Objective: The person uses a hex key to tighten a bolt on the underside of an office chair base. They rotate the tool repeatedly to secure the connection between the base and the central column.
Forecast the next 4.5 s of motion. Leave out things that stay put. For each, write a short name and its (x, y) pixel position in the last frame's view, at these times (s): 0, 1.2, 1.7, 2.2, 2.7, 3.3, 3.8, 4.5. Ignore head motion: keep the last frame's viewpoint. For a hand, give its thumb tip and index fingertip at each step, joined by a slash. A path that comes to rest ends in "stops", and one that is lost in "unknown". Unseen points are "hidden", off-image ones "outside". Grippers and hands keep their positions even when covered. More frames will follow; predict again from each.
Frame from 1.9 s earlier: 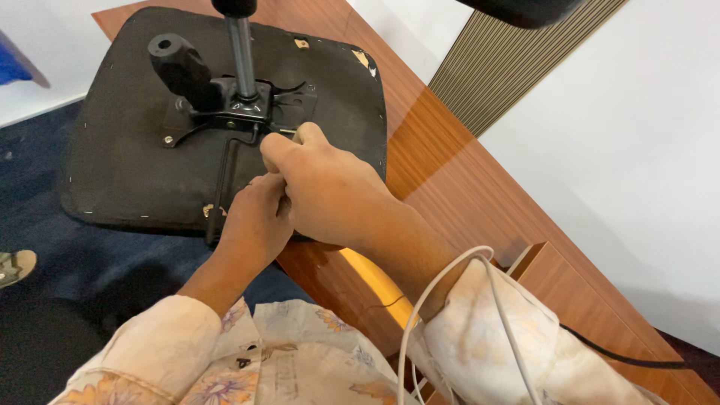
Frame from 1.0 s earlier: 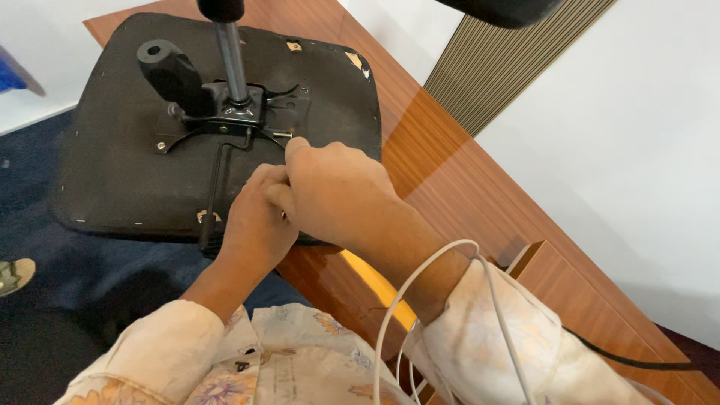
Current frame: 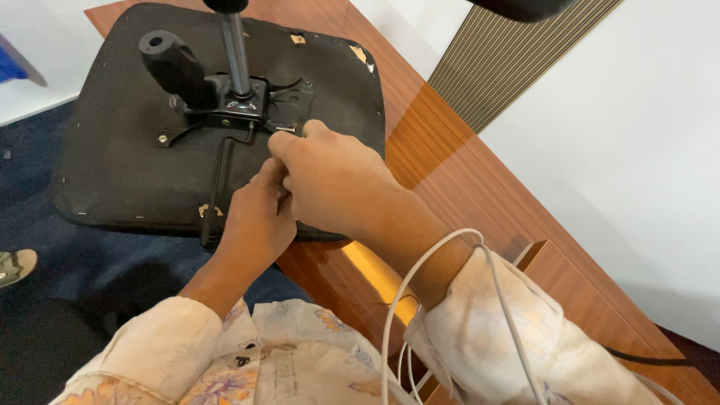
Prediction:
black-handled screwdriver tool: hidden hidden hidden (273, 174) (283, 166) (283, 164) (284, 162) (290, 168)
left hand: (289, 192)/(293, 167) (286, 194)/(285, 180) (281, 183)/(282, 172) (291, 191)/(282, 179) (281, 190)/(281, 184) (288, 190)/(285, 179) (284, 193)/(290, 176) (289, 198)/(297, 195)
right hand: (292, 188)/(291, 165) (286, 208)/(272, 176) (287, 184)/(288, 163) (265, 178)/(262, 162) (274, 178)/(266, 150) (272, 181)/(260, 145) (281, 178)/(281, 143) (278, 185)/(309, 163)

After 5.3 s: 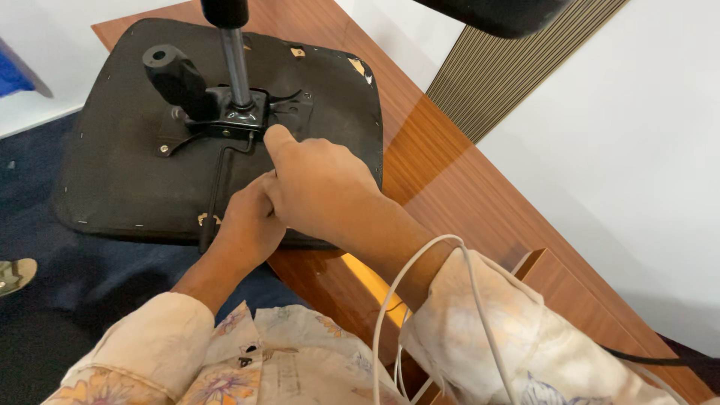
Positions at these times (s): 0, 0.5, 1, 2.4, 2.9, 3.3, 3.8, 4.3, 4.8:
black-handled screwdriver tool: hidden hidden hidden (274, 168) (275, 162) (286, 163) (285, 174) (276, 172) (297, 166)
left hand: (292, 201)/(292, 185) (292, 198)/(287, 186) (285, 191)/(281, 173) (286, 195)/(277, 177) (278, 192)/(279, 175) (288, 194)/(290, 180) (302, 202)/(287, 182) (301, 204)/(288, 191) (284, 197)/(290, 184)
right hand: (273, 187)/(290, 165) (264, 179)/(265, 162) (264, 177)/(260, 162) (267, 181)/(257, 140) (270, 179)/(266, 127) (276, 185)/(286, 130) (264, 188)/(280, 149) (260, 182)/(265, 149) (276, 177)/(296, 147)

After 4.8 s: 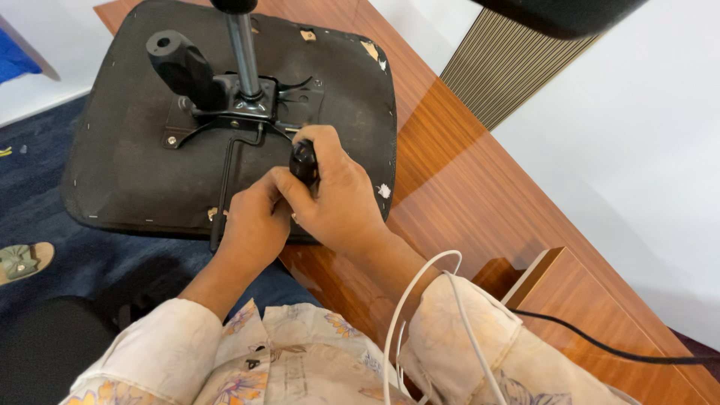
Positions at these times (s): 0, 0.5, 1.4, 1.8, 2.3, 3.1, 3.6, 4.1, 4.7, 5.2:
black-handled screwdriver tool: (304, 164) (304, 170) (294, 171) (297, 169) (291, 173) (298, 186) (301, 188) (304, 190) hidden hidden
left hand: (290, 196)/(296, 182) (308, 204)/(306, 179) (301, 190)/(294, 178) (294, 194)/(297, 171) (299, 198)/(298, 187) (304, 202)/(301, 192) (303, 207)/(303, 198) (305, 206)/(308, 177) (306, 204)/(304, 200) (305, 201)/(302, 196)
right hand: (281, 177)/(302, 145) (288, 189)/(293, 160) (279, 184)/(283, 156) (282, 173)/(300, 165) (279, 178)/(302, 169) (294, 196)/(292, 187) (303, 218)/(299, 199) (314, 207)/(300, 190) (310, 214)/(302, 182) (309, 213)/(299, 183)

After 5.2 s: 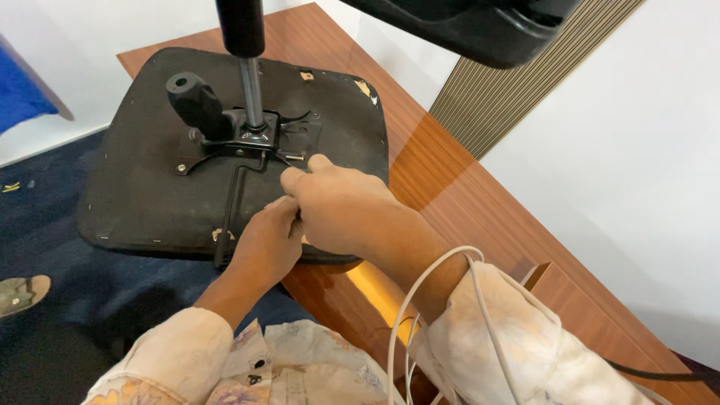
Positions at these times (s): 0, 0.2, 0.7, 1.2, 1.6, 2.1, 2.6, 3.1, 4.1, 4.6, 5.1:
left hand: (306, 217)/(304, 213) (303, 225)/(305, 207) (302, 220)/(312, 196) (303, 218)/(308, 203) (303, 225)/(306, 218) (305, 222)/(308, 207) (301, 224)/(302, 219) (301, 228)/(303, 214) (307, 220)/(301, 210) (309, 217)/(306, 202) (307, 223)/(302, 207)
right hand: (311, 227)/(302, 199) (303, 224)/(302, 190) (305, 229)/(299, 187) (305, 224)/(299, 201) (291, 200)/(317, 195) (292, 200)/(310, 184) (279, 206)/(307, 199) (285, 212)/(290, 194) (306, 204)/(274, 184) (298, 197)/(271, 177) (299, 202)/(279, 185)

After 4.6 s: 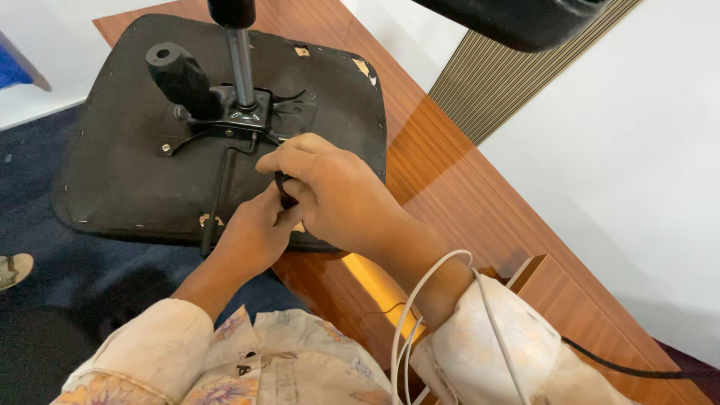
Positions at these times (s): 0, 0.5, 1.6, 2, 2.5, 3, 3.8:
black-handled screwdriver tool: (286, 191) (289, 193) (293, 175) (288, 199) (295, 177) stops
left hand: (303, 207)/(300, 191) (302, 212)/(296, 196) (299, 214)/(293, 205) (296, 211)/(290, 195) (298, 214)/(291, 210) stops
right hand: (292, 185)/(263, 164) (293, 191)/(271, 173) (280, 184)/(284, 157) (278, 177)/(270, 163) (282, 188)/(287, 165) (272, 186)/(276, 162) (274, 190)/(272, 158)

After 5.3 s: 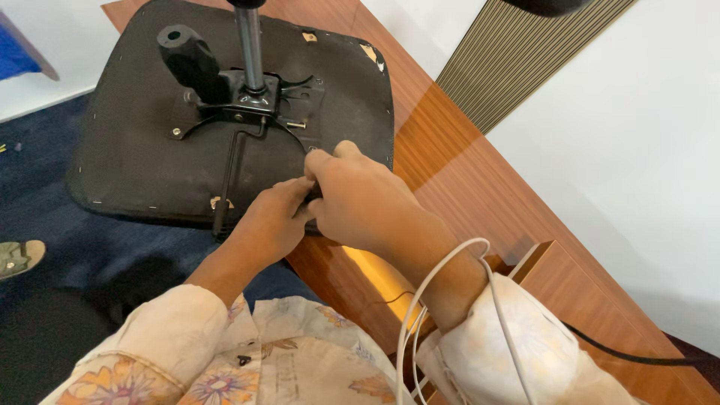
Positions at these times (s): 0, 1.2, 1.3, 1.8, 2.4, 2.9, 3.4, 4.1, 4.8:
black-handled screwdriver tool: (312, 194) hidden hidden (294, 196) (308, 182) hidden hidden hidden (299, 189)
left hand: (315, 205)/(322, 187) (314, 212)/(312, 201) (314, 211)/(311, 197) (315, 213)/(314, 202) (311, 219)/(304, 207) (311, 224)/(294, 204) (314, 234)/(292, 208) (311, 232)/(300, 222) (305, 201)/(298, 187)
right hand: (310, 209)/(314, 181) (295, 206)/(279, 180) (304, 214)/(288, 185) (300, 204)/(288, 179) (299, 189)/(293, 173) (290, 178)/(310, 149) (296, 189)/(316, 173) (290, 195)/(295, 179) (304, 191)/(295, 165)

